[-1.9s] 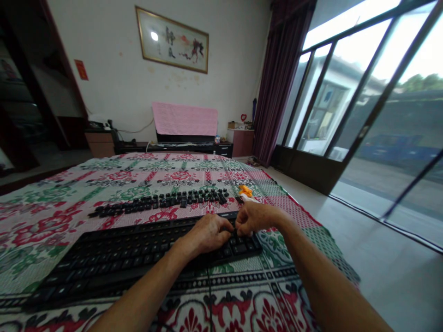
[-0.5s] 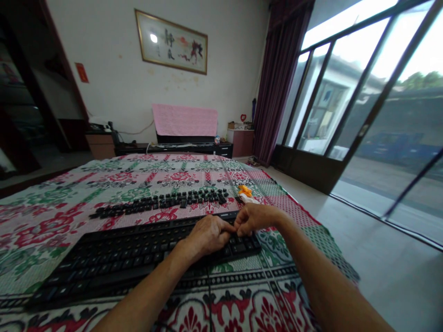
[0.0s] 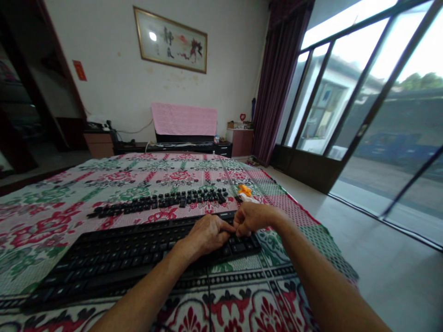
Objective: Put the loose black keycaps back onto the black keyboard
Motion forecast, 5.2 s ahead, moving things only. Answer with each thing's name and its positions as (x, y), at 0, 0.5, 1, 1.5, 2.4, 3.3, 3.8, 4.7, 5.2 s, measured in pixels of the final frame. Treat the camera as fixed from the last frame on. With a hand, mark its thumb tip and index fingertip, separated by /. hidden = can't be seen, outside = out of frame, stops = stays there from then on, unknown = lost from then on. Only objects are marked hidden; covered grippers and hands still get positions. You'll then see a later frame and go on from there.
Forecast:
left hand: (229, 234)/(237, 230) (229, 235)/(239, 232) (228, 234)/(238, 230) (230, 234)/(236, 230) (230, 232)/(234, 228) (232, 228)/(236, 224) (226, 223)/(231, 219) (223, 228)/(228, 228) (224, 227)/(228, 228)
right hand: (241, 235)/(239, 235) (240, 235)/(240, 234) (241, 234)/(240, 234) (243, 234)/(240, 233) (245, 225)/(242, 227) (240, 223)/(234, 223) (242, 227)/(237, 227) (242, 231)/(242, 235) (243, 232)/(242, 234)

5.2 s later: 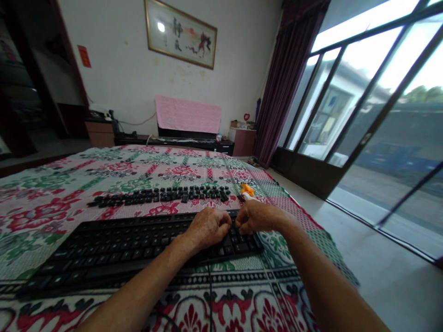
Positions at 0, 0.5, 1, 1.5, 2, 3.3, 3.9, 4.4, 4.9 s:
left hand: (227, 226)/(231, 227) (227, 226)/(231, 228) (228, 228)/(233, 228) (234, 233)/(239, 233) (233, 233)/(237, 232) (231, 233)/(236, 233) (235, 233)/(235, 229) (231, 226)/(228, 230) (232, 224)/(229, 228)
right hand: (246, 232)/(245, 234) (246, 231)/(245, 235) (244, 226)/(243, 231) (242, 226)/(243, 232) (242, 227)/(241, 232) (242, 229)/(244, 233) (240, 223)/(240, 229) (240, 228)/(231, 221) (242, 226)/(234, 224)

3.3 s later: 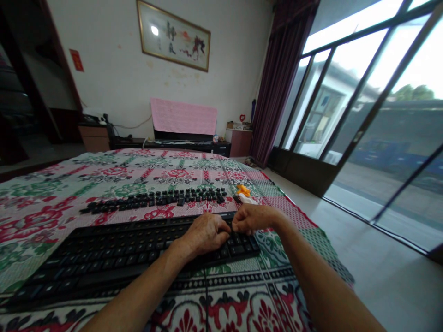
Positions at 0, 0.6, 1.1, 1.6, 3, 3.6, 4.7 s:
black keyboard: (145, 249) (145, 249) (145, 249) (145, 249) (155, 242) (148, 237) (139, 236)
left hand: (227, 234)/(231, 234) (231, 234)/(231, 230) (226, 227)/(224, 231) (227, 225)/(225, 230) (96, 216)/(84, 222) (120, 197)/(114, 197) (212, 222)/(218, 220)
right hand: (238, 229)/(239, 234) (235, 224)/(236, 230) (236, 229)/(227, 222) (237, 227)/(230, 225) (241, 220)/(243, 224) (231, 212)/(227, 212) (227, 222)/(222, 221)

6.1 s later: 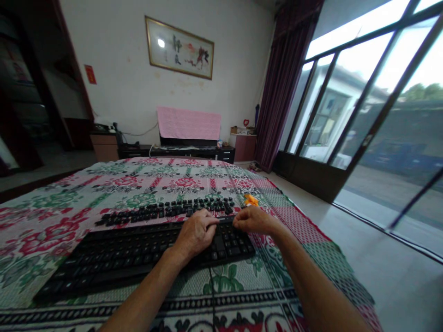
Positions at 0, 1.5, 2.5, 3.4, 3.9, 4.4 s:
left hand: (214, 225)/(220, 224) (209, 228)/(209, 225) stops
right hand: (238, 224)/(235, 227) (229, 214)/(227, 214) (245, 237)/(237, 236) (242, 237)/(237, 234) (241, 234)/(237, 233) (231, 210)/(232, 211)

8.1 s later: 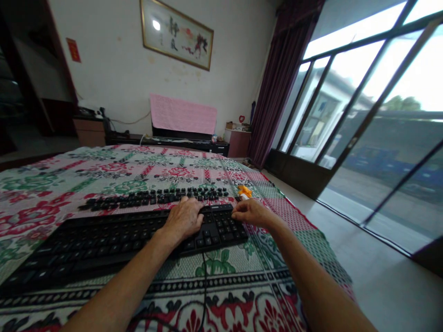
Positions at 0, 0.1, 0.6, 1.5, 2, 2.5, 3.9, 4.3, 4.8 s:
right hand: (235, 216)/(235, 219) (235, 216)/(235, 219) (234, 217)/(235, 220) (235, 210)/(238, 218) (233, 215)/(234, 218) (243, 212)/(241, 214) (233, 215)/(236, 218) (234, 216)/(236, 218) (236, 210)/(238, 216)

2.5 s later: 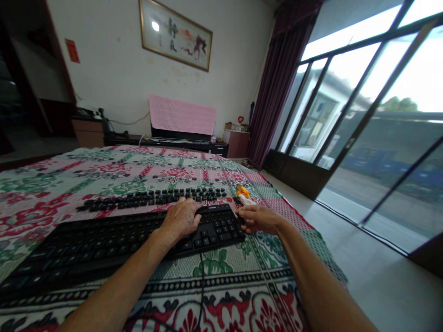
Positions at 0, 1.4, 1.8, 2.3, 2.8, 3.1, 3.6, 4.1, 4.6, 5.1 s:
black keyboard: (129, 244) (129, 244) (129, 244) (129, 244) (129, 246) (128, 242) (120, 243) stops
left hand: (200, 216)/(200, 213) (201, 216)/(200, 212) (200, 216)/(199, 213) (200, 216)/(200, 213) (200, 216)/(198, 213) (195, 216)/(197, 210) (203, 214)/(207, 212) (213, 222)/(215, 220) stops
right hand: (240, 213)/(238, 215) (231, 216)/(233, 218) (231, 216)/(233, 218) (233, 211)/(236, 217) (233, 212)/(236, 217) (228, 214)/(231, 219) (226, 213)/(224, 219) (228, 223)/(216, 219) (226, 222)/(216, 221) (230, 224)/(222, 221)

